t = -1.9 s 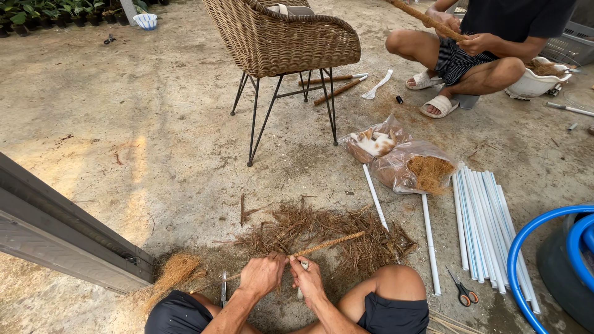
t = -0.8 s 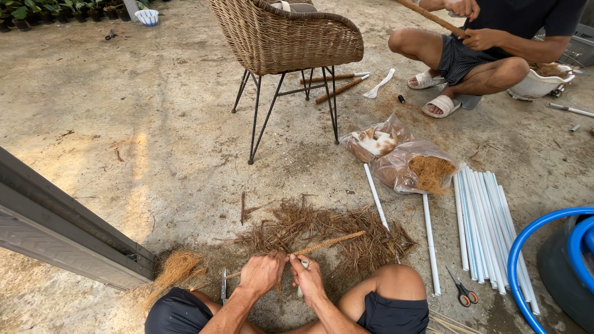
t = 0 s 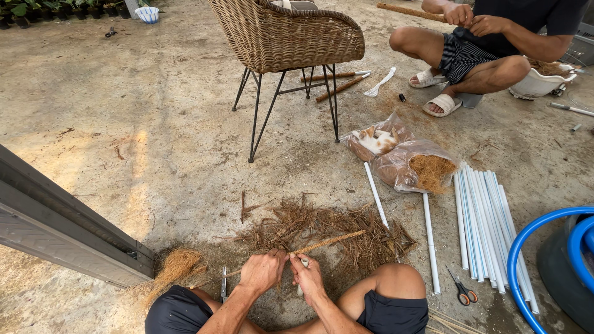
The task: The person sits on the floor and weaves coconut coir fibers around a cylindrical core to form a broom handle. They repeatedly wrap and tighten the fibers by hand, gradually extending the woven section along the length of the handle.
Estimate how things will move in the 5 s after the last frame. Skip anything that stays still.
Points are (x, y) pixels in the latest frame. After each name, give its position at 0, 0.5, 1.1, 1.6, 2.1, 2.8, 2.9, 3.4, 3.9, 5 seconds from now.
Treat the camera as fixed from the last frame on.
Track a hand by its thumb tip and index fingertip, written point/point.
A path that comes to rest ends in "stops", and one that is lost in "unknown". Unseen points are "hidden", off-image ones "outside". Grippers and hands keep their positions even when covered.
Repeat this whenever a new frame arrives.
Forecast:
coir-wrapped wooden stick: (302, 250) (301, 247) (297, 238) (296, 235) (287, 247) (286, 245) (286, 245) (282, 244) (272, 233) (257, 213)
small tubular thread spool: (303, 275) (302, 270) (298, 262) (297, 257) (288, 268) (287, 266) (287, 267) (283, 265) (274, 253) (262, 223)
left hand: (289, 254)/(281, 256) (288, 251)/(279, 253) (284, 243)/(275, 245) (282, 238)/(274, 241) (275, 249)/(267, 252) (273, 248)/(266, 251) (273, 249)/(266, 250) (271, 246)/(264, 247) (261, 234)/(255, 236) (249, 215)/(248, 209)
right hand: (288, 249)/(285, 260) (287, 246)/(284, 254) (285, 239)/(281, 247) (280, 240)/(276, 249) (275, 246)/(271, 254) (274, 244)/(271, 253) (274, 244)/(271, 252) (271, 243)/(268, 250) (262, 232)/(258, 239) (251, 210)/(248, 217)

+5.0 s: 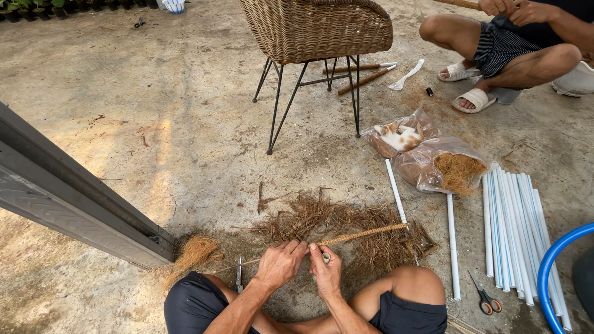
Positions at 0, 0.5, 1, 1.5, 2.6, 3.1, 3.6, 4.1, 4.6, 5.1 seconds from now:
coir-wrapped wooden stick: (318, 245) (320, 245) (331, 236) (335, 225) (362, 251) (361, 256) (361, 262) (358, 268) (365, 256) (361, 262)
small tubular thread spool: (325, 260) (322, 259) (326, 254) (331, 246) (353, 280) (355, 284) (355, 289) (359, 292) stops
left hand: (309, 249)/(307, 240) (310, 248)/(309, 239) (304, 246)/(303, 230) (312, 243)/(309, 241) (333, 269)/(338, 275) (337, 282)/(341, 281) (336, 288)/(339, 287) (339, 291)/(338, 297) (339, 285)/(339, 289) (334, 286)/(332, 282)
right hand: (310, 240)/(305, 249) (308, 239)/(304, 249) (309, 242)/(307, 250) (315, 239)/(314, 241) (335, 270)/(330, 271) (337, 276)/(332, 275) (335, 281)/(330, 279) (339, 284)/(333, 282) (341, 280)/(335, 276) (339, 283)/(335, 283)

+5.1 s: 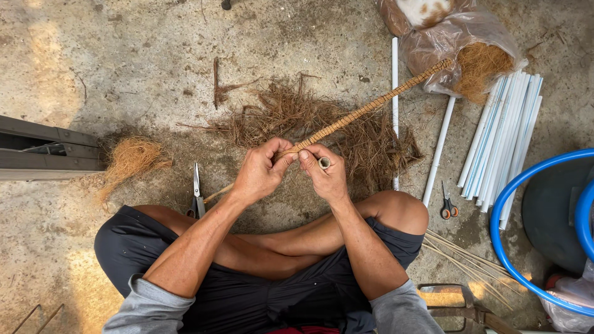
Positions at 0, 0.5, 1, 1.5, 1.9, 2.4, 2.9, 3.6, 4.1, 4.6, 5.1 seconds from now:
coir-wrapped wooden stick: (329, 130) (331, 140) (335, 140) (338, 138) (340, 141) (340, 142) (339, 134) (341, 138) (343, 146) (349, 175) (343, 148)
small tubular thread spool: (324, 163) (326, 166) (331, 168) (333, 172) (333, 175) (333, 176) (331, 176) (326, 175) (327, 179) (334, 186) (334, 180)
left hand: (295, 155)/(293, 150) (302, 164)/(297, 157) (310, 164)/(305, 163) (307, 164)/(309, 168) (304, 171)/(311, 175) (303, 166)/(309, 172) (302, 163)/(302, 173) (302, 165)/(304, 168) (301, 169)/(303, 178) (308, 187)/(308, 195) (309, 169)/(310, 173)
right hand: (300, 152)/(296, 151) (303, 152)/(303, 159) (309, 155)/(305, 163) (312, 159)/(307, 163) (312, 165)/(305, 164) (310, 166)/(302, 162) (309, 163)/(301, 165) (306, 166)/(305, 166) (306, 170)/(302, 163) (312, 174)/(308, 166) (314, 170)/(314, 167)

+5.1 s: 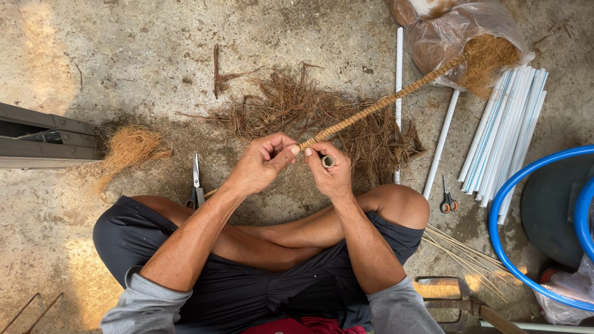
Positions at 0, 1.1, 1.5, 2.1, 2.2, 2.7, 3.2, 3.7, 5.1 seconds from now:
left hand: (301, 148)/(301, 153) (300, 154)/(299, 152) (302, 156)/(299, 154) (308, 160)/(305, 150) (307, 159)/(306, 150) (306, 156)/(307, 160) (303, 156)/(303, 155) (299, 156)/(296, 153) (301, 150)/(298, 131)

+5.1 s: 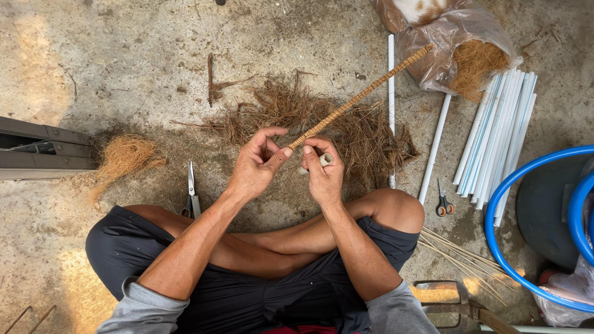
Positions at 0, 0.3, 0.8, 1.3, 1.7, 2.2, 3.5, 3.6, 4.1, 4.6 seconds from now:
coir-wrapped wooden stick: (321, 124) (320, 122) (318, 114) (303, 129) (288, 145) (294, 150) (322, 124) (320, 125) (320, 125) (307, 149)
small tubular thread spool: (322, 161) (322, 167) (310, 170) (298, 183) (297, 190) (300, 195) (336, 169) (336, 169) (313, 187) (321, 177)
left hand: (293, 151)/(290, 133) (290, 148)/(291, 144) (286, 145)/(285, 137) (283, 147)/(281, 141) (284, 152)/(282, 150) (287, 157)/(286, 145) (290, 153)/(289, 144) (290, 153)/(288, 144) (288, 155)/(286, 145) (288, 161)/(289, 157)
right hand: (306, 150)/(305, 143) (304, 157)/(302, 151) (289, 164)/(297, 165) (280, 176)/(297, 183) (284, 180)/(295, 184) (286, 182)/(298, 188) (311, 163)/(324, 172) (310, 165)/(323, 174) (291, 175)/(300, 169) (297, 166)/(295, 158)

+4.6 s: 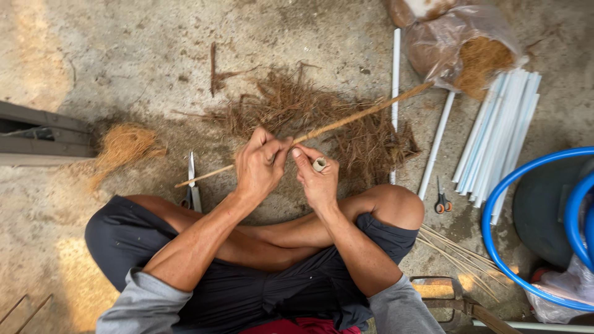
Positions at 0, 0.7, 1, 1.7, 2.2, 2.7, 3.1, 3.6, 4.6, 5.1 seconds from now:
coir-wrapped wooden stick: (306, 136) (342, 127) (344, 128) (348, 123) (348, 123) (345, 112) (342, 113) (324, 123) (338, 111) (325, 112)
small tubular thread spool: (319, 165) (337, 159) (342, 159) (340, 162) (340, 163) (334, 159) (328, 156) (325, 155) (331, 155) (322, 152)
left hand: (287, 147)/(288, 143) (303, 160)/(304, 142) (295, 149)/(296, 145) (305, 151)/(306, 165) (304, 154)/(310, 170) (300, 150)/(307, 155) (300, 149)/(303, 146) (296, 152)/(301, 154) (299, 153)/(303, 147) (290, 144)/(291, 133)
right hand: (296, 153)/(294, 145) (314, 147)/(312, 148) (318, 149)/(320, 147) (317, 155)/(314, 156) (316, 156)/(311, 156) (311, 151)/(307, 145) (304, 149)/(303, 147) (304, 148)/(299, 145) (310, 150)/(305, 143) (301, 148)/(298, 140)

